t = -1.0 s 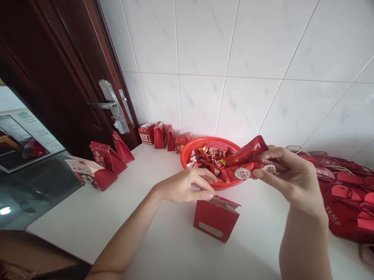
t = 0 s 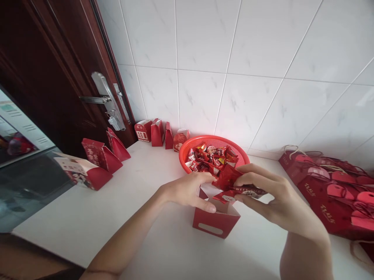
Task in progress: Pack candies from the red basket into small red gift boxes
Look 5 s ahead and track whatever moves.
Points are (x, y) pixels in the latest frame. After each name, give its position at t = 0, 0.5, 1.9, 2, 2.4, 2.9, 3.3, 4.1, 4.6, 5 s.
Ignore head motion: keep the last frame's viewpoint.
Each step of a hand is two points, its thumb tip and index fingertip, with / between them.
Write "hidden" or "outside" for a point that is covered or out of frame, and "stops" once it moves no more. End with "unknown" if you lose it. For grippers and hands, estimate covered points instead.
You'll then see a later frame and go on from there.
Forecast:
red gift box with window: (216, 218) (215, 215) (215, 213) (215, 215) (215, 215) (216, 208) (216, 206) (227, 224) (228, 231) (298, 219)
bunch of long red candy packets: (235, 185) (231, 183) (232, 187) (228, 192) (228, 195) hidden hidden hidden hidden hidden
left hand: (218, 215)/(219, 193) (218, 216)/(218, 195) (216, 211)/(222, 188) (215, 212)/(222, 189) (215, 211)/(221, 190) (216, 192)/(221, 185) (214, 205)/(216, 170) (225, 202)/(228, 197) (225, 198)/(223, 181) (231, 213)/(229, 211)
right hand: (238, 191)/(234, 192) (230, 191)/(230, 192) (226, 191)/(221, 195) (224, 193)/(215, 195) (224, 196)/(211, 194) (238, 195)/(233, 179) (231, 196)/(228, 189) (246, 202)/(243, 207) (246, 204)/(241, 211) (348, 223)/(337, 217)

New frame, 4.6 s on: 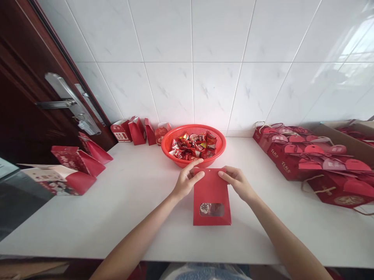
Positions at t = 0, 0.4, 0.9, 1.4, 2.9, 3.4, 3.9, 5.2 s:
red gift box with window: (212, 198) (260, 173) (330, 189) (319, 183) hidden hidden hidden (310, 186)
red gift box with window: hidden hidden hidden hidden hidden hidden (74, 198) (173, 179)
left hand: (204, 171)/(203, 160) (212, 183)/(212, 183) (215, 191)/(216, 195) (213, 194)/(217, 196) unknown
right hand: (218, 170)/(218, 178) (284, 163)/(281, 163) (349, 184)/(366, 190) (330, 169)/(341, 166) (200, 237)/(206, 245) (199, 237)/(205, 244) (198, 239)/(201, 243) (186, 277)/(186, 247)

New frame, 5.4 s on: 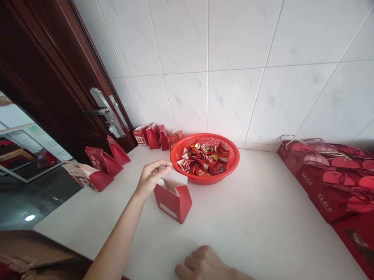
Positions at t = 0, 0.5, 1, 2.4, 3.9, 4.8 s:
bunch of red and white wrapped candies: hidden hidden hidden (201, 146) (210, 142) (212, 141)
left hand: (173, 168)/(171, 168) (165, 164)/(173, 168) (184, 156)/(190, 156) (199, 150)/(202, 149) (193, 160)/(201, 155) (195, 144)/(198, 142)
right hand: outside/(184, 279) (210, 168)/(208, 171) (202, 173)/(201, 165) (200, 144)/(207, 147) (209, 139)/(212, 142) (210, 138)/(213, 141)

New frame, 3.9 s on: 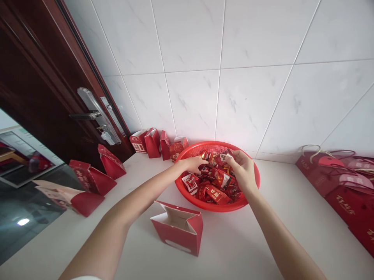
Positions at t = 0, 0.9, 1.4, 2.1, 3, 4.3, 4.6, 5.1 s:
left hand: (199, 173)/(209, 166) (203, 156)/(207, 153) (205, 158)/(206, 150) (204, 169)/(204, 167) (205, 177)/(211, 177) (215, 179)/(206, 177) (220, 173)/(206, 173) (212, 175)/(213, 174)
right hand: (225, 155)/(228, 158) (226, 153)/(228, 155) (224, 155)/(228, 155) (223, 155)/(228, 156) (229, 152)/(234, 152) (227, 154)/(231, 153) stops

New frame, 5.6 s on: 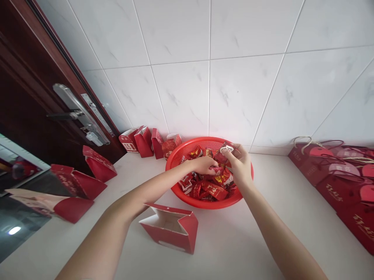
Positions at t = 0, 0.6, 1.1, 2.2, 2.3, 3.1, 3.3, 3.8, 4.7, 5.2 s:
bunch of red and white wrapped candies: (226, 152) (227, 151) (227, 151) (228, 150) (228, 150) (223, 152) (233, 151) (234, 151) (226, 149) (223, 149)
left hand: (215, 173)/(213, 174) (213, 156)/(213, 154) (210, 166)/(218, 169) (215, 173)/(214, 170) (213, 175)/(215, 170) (220, 159)/(218, 147) (216, 164)/(220, 161) (211, 171)/(217, 165) (215, 149)/(214, 148) (213, 139)/(209, 144)
right hand: (222, 148)/(227, 148) (223, 147)/(228, 145) (224, 147)/(229, 146) (224, 149)/(231, 147) (223, 149)/(230, 149) (223, 149)/(226, 150) (230, 146)/(237, 149) (231, 147)/(237, 150) (224, 148)/(227, 144) (227, 147)/(230, 146)

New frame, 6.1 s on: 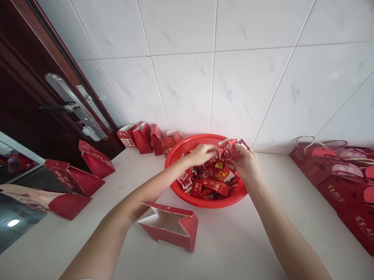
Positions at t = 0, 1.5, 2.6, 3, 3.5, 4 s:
red gift box with window: (170, 229) (170, 229) (170, 229) (170, 229) (170, 229) (180, 231)
bunch of red and white wrapped candies: (231, 150) (233, 150) (233, 151) (228, 151) (206, 174) (205, 205)
left hand: (218, 153)/(221, 157) (215, 185)/(216, 179) (219, 156)/(212, 158) (209, 150)/(201, 150) (182, 172)/(182, 162) (175, 215)/(183, 202)
right hand: (232, 144)/(236, 145) (232, 144)/(235, 145) (235, 144)/(237, 147) (229, 145)/(231, 147) (208, 165)/(213, 166) (203, 203)/(199, 190)

